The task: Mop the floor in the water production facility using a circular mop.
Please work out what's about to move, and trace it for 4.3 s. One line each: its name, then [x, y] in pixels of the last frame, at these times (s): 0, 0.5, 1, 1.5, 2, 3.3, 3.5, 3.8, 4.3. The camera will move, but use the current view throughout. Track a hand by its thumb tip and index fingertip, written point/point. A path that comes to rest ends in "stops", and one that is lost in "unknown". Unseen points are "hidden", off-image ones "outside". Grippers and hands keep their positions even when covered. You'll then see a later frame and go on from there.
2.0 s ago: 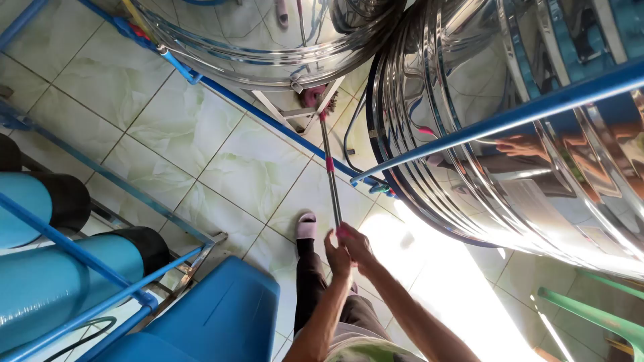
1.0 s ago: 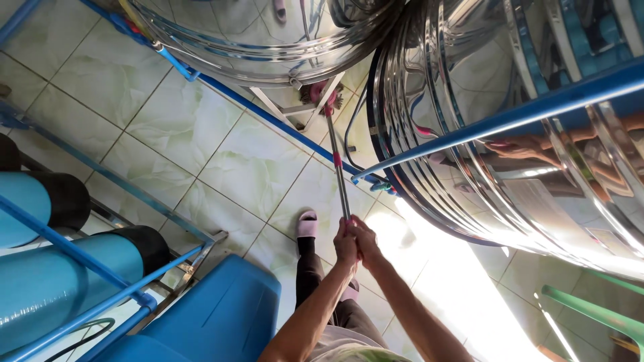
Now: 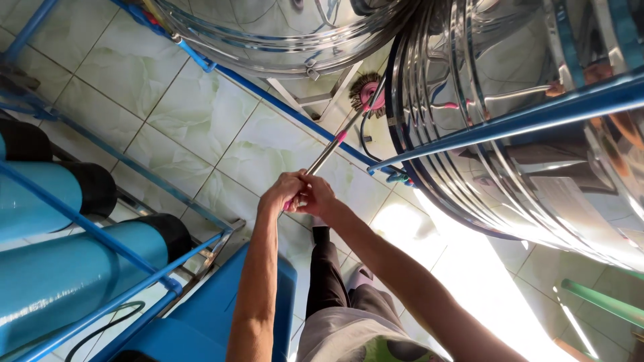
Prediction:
pink circular mop: [340, 137] [324, 165] [356, 128] [355, 181] [373, 196] [359, 137] [360, 151] [354, 150] [362, 159]
left hand: [303, 178]/[308, 187] [292, 230]/[301, 215] [340, 187]/[347, 174] [357, 230]/[360, 225] [389, 261]/[381, 270] [387, 197]/[382, 192] [390, 216]/[385, 207] [371, 218]/[369, 209] [371, 229]/[370, 219]
right hand: [305, 173]/[301, 180] [293, 220]/[290, 231] [339, 174]/[342, 178] [350, 225]/[352, 232] [389, 257]/[391, 257] [384, 197]/[387, 183] [386, 215]/[388, 202] [373, 215]/[375, 202] [371, 226]/[375, 214]

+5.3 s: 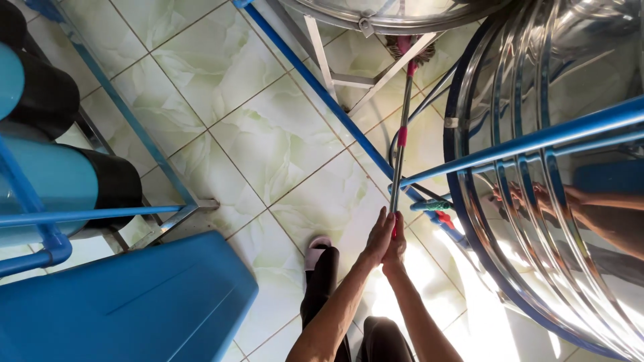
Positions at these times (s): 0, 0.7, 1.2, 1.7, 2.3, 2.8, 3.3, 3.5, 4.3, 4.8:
pink circular mop: [402, 136] [394, 136] [398, 153] [405, 166] [448, 260] outside [480, 313] [493, 308] [485, 287] [395, 131]
left hand: [389, 214]/[382, 206] [372, 221]/[363, 212] [358, 245]/[366, 256] [379, 254]/[386, 264] [459, 332]/[460, 328] outside [493, 351]/[486, 345] [506, 357]/[498, 346] outside/[505, 347] [427, 223]/[424, 219]
right hand: [391, 219]/[400, 207] [370, 221]/[383, 209] [376, 235]/[366, 250] [395, 273]/[390, 291] outside outside outside outside outside [432, 272]/[422, 285]

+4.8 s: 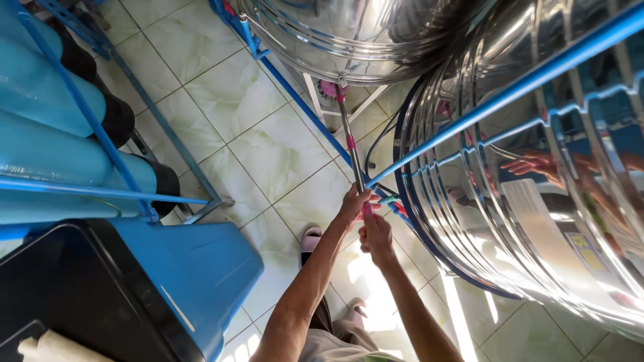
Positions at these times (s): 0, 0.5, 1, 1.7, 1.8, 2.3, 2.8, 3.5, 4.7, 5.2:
pink circular mop: [350, 142] [340, 111] [334, 88] [322, 88] [327, 101] [335, 95] [334, 125] [343, 141] [313, 288] [242, 210]
left hand: [368, 191]/[368, 190] [353, 163]/[351, 159] [344, 142]/[344, 136] [335, 142]/[335, 137] [338, 160]/[338, 153] [332, 148]/[335, 143] [338, 179]/[340, 175] [360, 188]/[360, 182] [363, 315]/[363, 313] [277, 232]/[281, 233]
right hand: [368, 213]/[364, 222] [357, 159]/[355, 153] [349, 138]/[350, 132] [342, 139]/[341, 135] [346, 156]/[345, 151] [338, 144]/[339, 141] [345, 176]/[345, 171] [352, 224]/[350, 220] [380, 358]/[375, 346] [281, 248]/[279, 241]

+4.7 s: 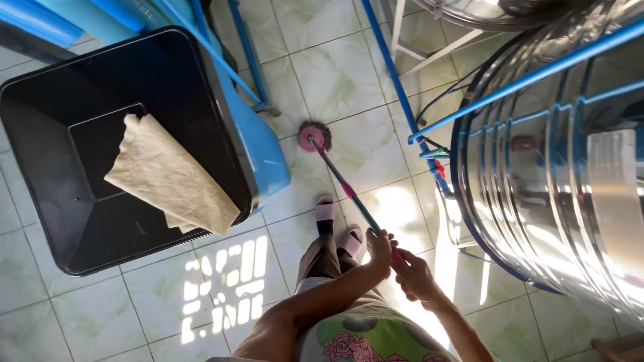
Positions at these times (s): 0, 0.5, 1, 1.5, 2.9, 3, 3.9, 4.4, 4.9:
pink circular mop: [348, 190] [304, 99] [340, 154] [398, 225] [388, 164] [381, 176] [331, 222] [333, 196] [345, 260]
left hand: [385, 230]/[385, 229] [327, 134]/[328, 138] [368, 206]/[362, 194] [418, 270]/[421, 272] [366, 207]/[368, 206] [360, 217]/[362, 218] [328, 275]/[331, 266] [331, 243]/[337, 227] [374, 285]/[381, 298]
right hand: [396, 260]/[391, 253] [331, 144]/[330, 140] [371, 213]/[368, 206] [421, 280]/[419, 279] [370, 210]/[360, 216] [363, 226]/[351, 231] [327, 286]/[324, 280] [337, 245]/[332, 243] [376, 324]/[365, 324]

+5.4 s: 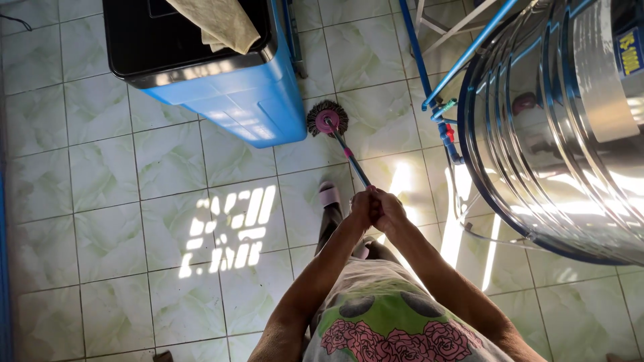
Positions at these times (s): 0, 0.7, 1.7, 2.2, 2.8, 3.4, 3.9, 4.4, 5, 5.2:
pink circular mop: [348, 153] [327, 69] [371, 148] [362, 91] [382, 93] [421, 152] [409, 190] [405, 182] [364, 189] [357, 190]
left hand: [369, 190]/[373, 195] [340, 106]/[341, 111] [382, 183]/[385, 180] [370, 130]/[371, 127] [388, 134]/[393, 141] [420, 192]/[423, 202] [417, 241]/[418, 235] [412, 230]/[416, 227] [381, 236]/[390, 230] [374, 241]/[378, 238]
right hand: [372, 188]/[370, 189] [343, 105]/[343, 104] [385, 185]/[382, 182] [373, 125]/[369, 124] [391, 136]/[389, 137] [429, 197]/[423, 195] [426, 248]/[421, 240] [426, 234]/[418, 235] [389, 238]/[384, 237] [379, 247]/[376, 241]

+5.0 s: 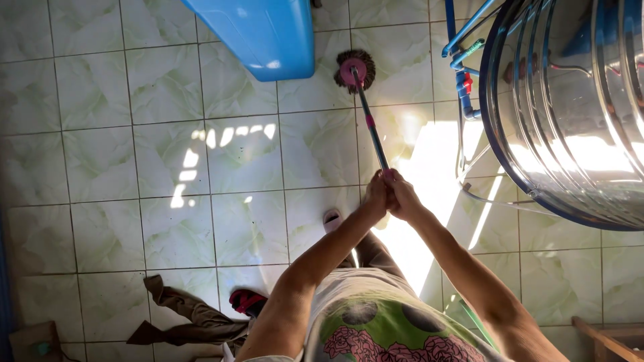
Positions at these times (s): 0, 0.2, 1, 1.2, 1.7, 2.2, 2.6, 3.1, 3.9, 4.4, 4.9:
pink circular mop: [369, 122] [362, 122] [346, 131] [351, 162] [350, 137] [348, 129] [350, 133] [367, 148] [381, 110] [351, 161] [376, 133]
left hand: [380, 174]/[390, 171] [372, 180]/[376, 178] [369, 191]/[372, 198] [365, 205]/[369, 214] [362, 177]/[365, 181] [359, 160]/[363, 166] [364, 179]/[361, 175] [374, 180]/[370, 173] [380, 156]/[379, 153] [335, 202]/[339, 202] [359, 173]/[358, 165]
right hand: [389, 174]/[384, 172] [377, 182]/[374, 176] [367, 186]/[366, 187] [367, 224]/[368, 211] [366, 186]/[370, 192] [367, 173]/[367, 170] [363, 189]/[364, 189] [372, 187]/[370, 188] [379, 160]/[375, 159] [325, 209]/[326, 202] [346, 180]/[354, 169]

